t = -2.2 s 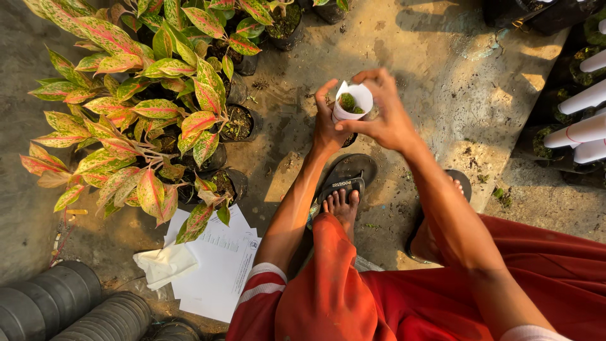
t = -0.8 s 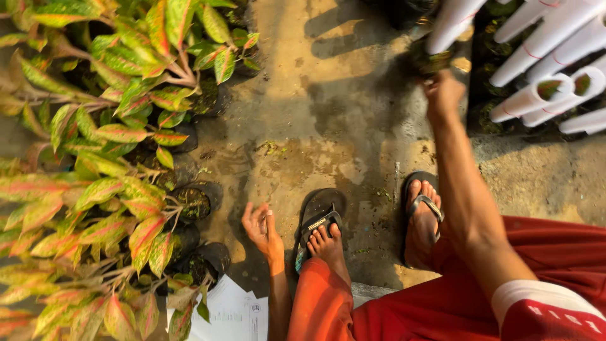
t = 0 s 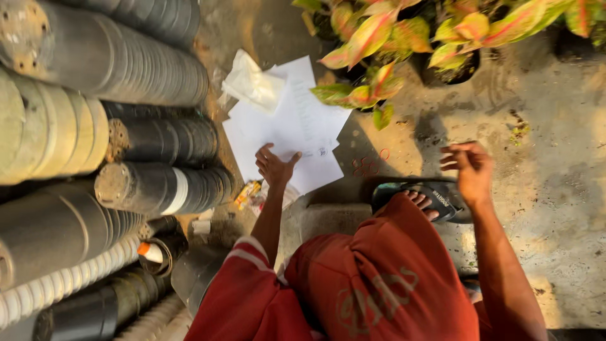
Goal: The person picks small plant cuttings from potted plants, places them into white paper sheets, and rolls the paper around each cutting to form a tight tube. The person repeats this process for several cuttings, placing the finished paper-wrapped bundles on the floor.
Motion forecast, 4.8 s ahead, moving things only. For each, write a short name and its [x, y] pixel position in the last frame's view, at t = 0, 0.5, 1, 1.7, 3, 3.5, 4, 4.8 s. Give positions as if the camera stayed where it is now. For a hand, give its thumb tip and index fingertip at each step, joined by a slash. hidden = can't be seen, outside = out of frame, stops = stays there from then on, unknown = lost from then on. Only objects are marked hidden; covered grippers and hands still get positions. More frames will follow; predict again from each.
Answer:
white printed paper sheet: [298, 109] [310, 107] [363, 130] [362, 150] [437, 192] stops
white printed paper sheet: hidden hidden hidden hidden [362, 153] [405, 148] [414, 136] [445, 163]
white printed paper sheet: hidden hidden hidden [294, 137] [355, 151] [388, 143] [396, 132] [384, 152]
left hand: [298, 156]/[271, 147] [295, 139]/[286, 142] [356, 164]/[352, 177] [302, 153]/[302, 164] [361, 181]/[369, 182] [404, 187]/[404, 164] [413, 161]/[417, 141] [376, 151]/[373, 153]
right hand: [460, 149]/[456, 150] [433, 156]/[431, 159] [409, 157]/[411, 155] [393, 189]/[386, 177] [451, 209]/[447, 203] [416, 172]/[419, 179] [420, 156]/[421, 157] [482, 195]/[482, 198]

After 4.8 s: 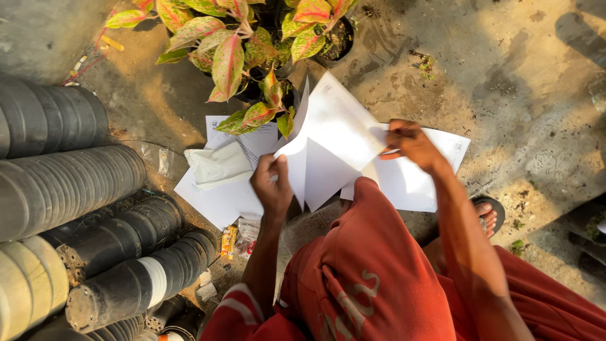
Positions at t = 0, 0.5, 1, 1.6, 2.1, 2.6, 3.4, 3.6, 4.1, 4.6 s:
white printed paper sheet: [339, 133] [401, 139] [455, 144] [452, 166] stops
white printed paper sheet: [294, 152] [456, 117] [401, 137] [408, 147] stops
small pink-green plant in a black pot: [327, 34] [327, 34] [327, 34] [327, 34] [326, 35] [423, 48] stops
crumpled white tissue: [218, 165] [218, 165] [218, 165] [218, 165] [218, 165] [218, 165] [218, 165] [218, 165] [203, 164] [352, 132]
left hand: [282, 157]/[282, 160] [429, 191]/[443, 188] [391, 201]/[398, 199] [362, 112]/[357, 114] [328, 68]/[332, 76] [401, 72]/[394, 87] [363, 94]/[363, 99] [338, 124]/[334, 120] [235, 177]/[219, 170] [359, 149]/[359, 151]
right hand: [386, 138]/[388, 140] [453, 195]/[448, 194] [481, 176]/[478, 173] [471, 190]/[472, 197] [460, 137]/[462, 157] [449, 98]/[448, 111] [487, 97]/[482, 108] [507, 113]/[498, 122] [449, 127]/[447, 134] [377, 144]/[374, 127]

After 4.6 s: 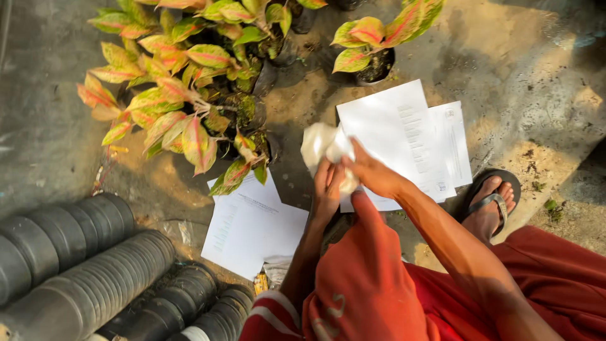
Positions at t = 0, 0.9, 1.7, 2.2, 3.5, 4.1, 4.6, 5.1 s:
small pink-green plant in a black pot: [375, 55] [384, 45] [381, 45] [355, 62] [380, 50] stops
crumpled white tissue: [328, 152] outside outside outside [442, 70] [326, 99] [264, 230] [258, 199]
left hand: [337, 165]/[340, 166] [404, 1]/outside [394, 5]/outside [351, 46]/[349, 23] [319, 68]/[343, 57] [315, 132]/[325, 121] [266, 234]/[260, 243] [326, 163]/[303, 152]
right hand: [349, 156]/[345, 140] [436, 7]/outside outside [400, 58]/[391, 34] [415, 112]/[410, 107] [343, 124]/[333, 118] [389, 93]/[387, 99] [416, 54]/[412, 52]

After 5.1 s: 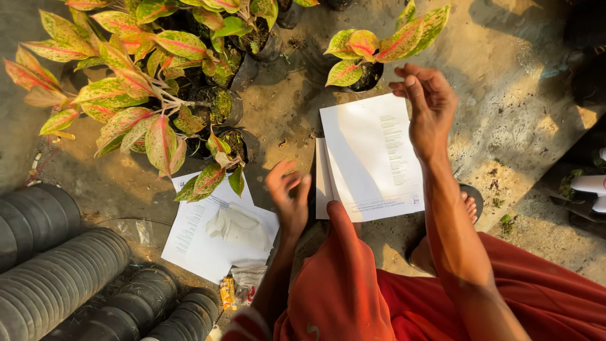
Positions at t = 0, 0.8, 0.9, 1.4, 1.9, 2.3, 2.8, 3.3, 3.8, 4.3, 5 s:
small pink-green plant in a black pot: [365, 63] [363, 60] [364, 59] [371, 56] [371, 54] [371, 53] [380, 55] [372, 49] stops
left hand: [305, 178]/[281, 165] [361, 58]/[360, 48] [361, 56]/[361, 45] [370, 53]/[369, 43] [369, 43]/[368, 31] [372, 43]/[367, 31] [382, 63]/[374, 39] [374, 43]/[364, 32] [381, 41]/[376, 19] [380, 51]/[379, 36] [380, 35]/[380, 20]
right hand: [408, 77]/[403, 73] [368, 63]/[361, 42] [374, 65]/[365, 45] [391, 51]/[396, 43] [382, 56]/[380, 42] [379, 48]/[386, 46] [384, 48]/[395, 46] [425, 34]/[428, 27] [398, 43]/[404, 40] [389, 45]/[395, 45] [392, 49]/[393, 25]

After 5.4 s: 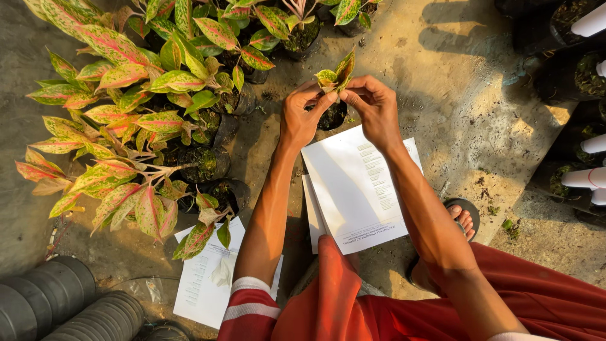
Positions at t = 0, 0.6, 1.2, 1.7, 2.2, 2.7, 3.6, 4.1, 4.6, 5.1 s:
white printed paper sheet: [355, 189] [355, 189] [407, 162] [387, 113] [366, 115] [348, 109] [313, 98] [313, 92] [301, 88] [322, 64]
small pink-green plant in a black pot: [332, 99] [330, 101] [330, 101] [332, 106] [327, 89] [328, 72] [331, 77] [327, 75] [330, 88] [331, 87]
left hand: [334, 94]/[335, 84] [336, 94]/[335, 87] [336, 95]/[329, 87] [338, 108]/[335, 86] [330, 86]/[326, 75] [333, 81]/[322, 53] [333, 83]/[328, 63] [230, 128]/[251, 81] [262, 57]/[247, 48] [355, 97]/[315, 65]
right hand: [342, 94]/[342, 87] [379, 150]/[395, 148] [443, 139]/[440, 129] [410, 82]/[401, 79] [384, 90]/[380, 86] [344, 119]/[328, 81] [327, 107]/[314, 84] [320, 105]/[311, 71] [321, 114]/[317, 87] [320, 107]/[320, 90]

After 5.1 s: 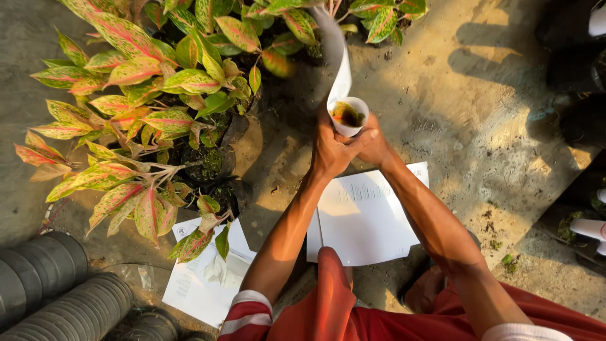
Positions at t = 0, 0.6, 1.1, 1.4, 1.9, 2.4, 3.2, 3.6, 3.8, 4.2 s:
white printed paper sheet: [341, 99] [368, 104] [373, 120] [366, 116] [364, 114] [363, 120] [335, 125] [330, 121] [340, 105] [346, 99]
small pink-green plant in a black pot: [347, 116] [342, 111] [339, 103] [340, 95] [341, 80] [346, 86] [367, 91] [363, 92] [362, 95] [341, 93]
left hand: [371, 132]/[334, 93] [356, 117]/[346, 100] [353, 117]/[337, 98] [353, 121]/[337, 100] [352, 110]/[340, 96] [359, 121]/[344, 99] [294, 119]/[299, 104] [334, 165]/[293, 145] [363, 143]/[314, 103] [352, 117]/[345, 99]
right hand: [333, 133]/[335, 116] [404, 118]/[420, 94] [394, 158]/[412, 153] [395, 156]/[404, 154] [389, 170]/[391, 158] [371, 187]/[372, 178] [335, 138]/[336, 107] [329, 130]/[339, 102] [337, 130]/[339, 93] [359, 128]/[377, 82]

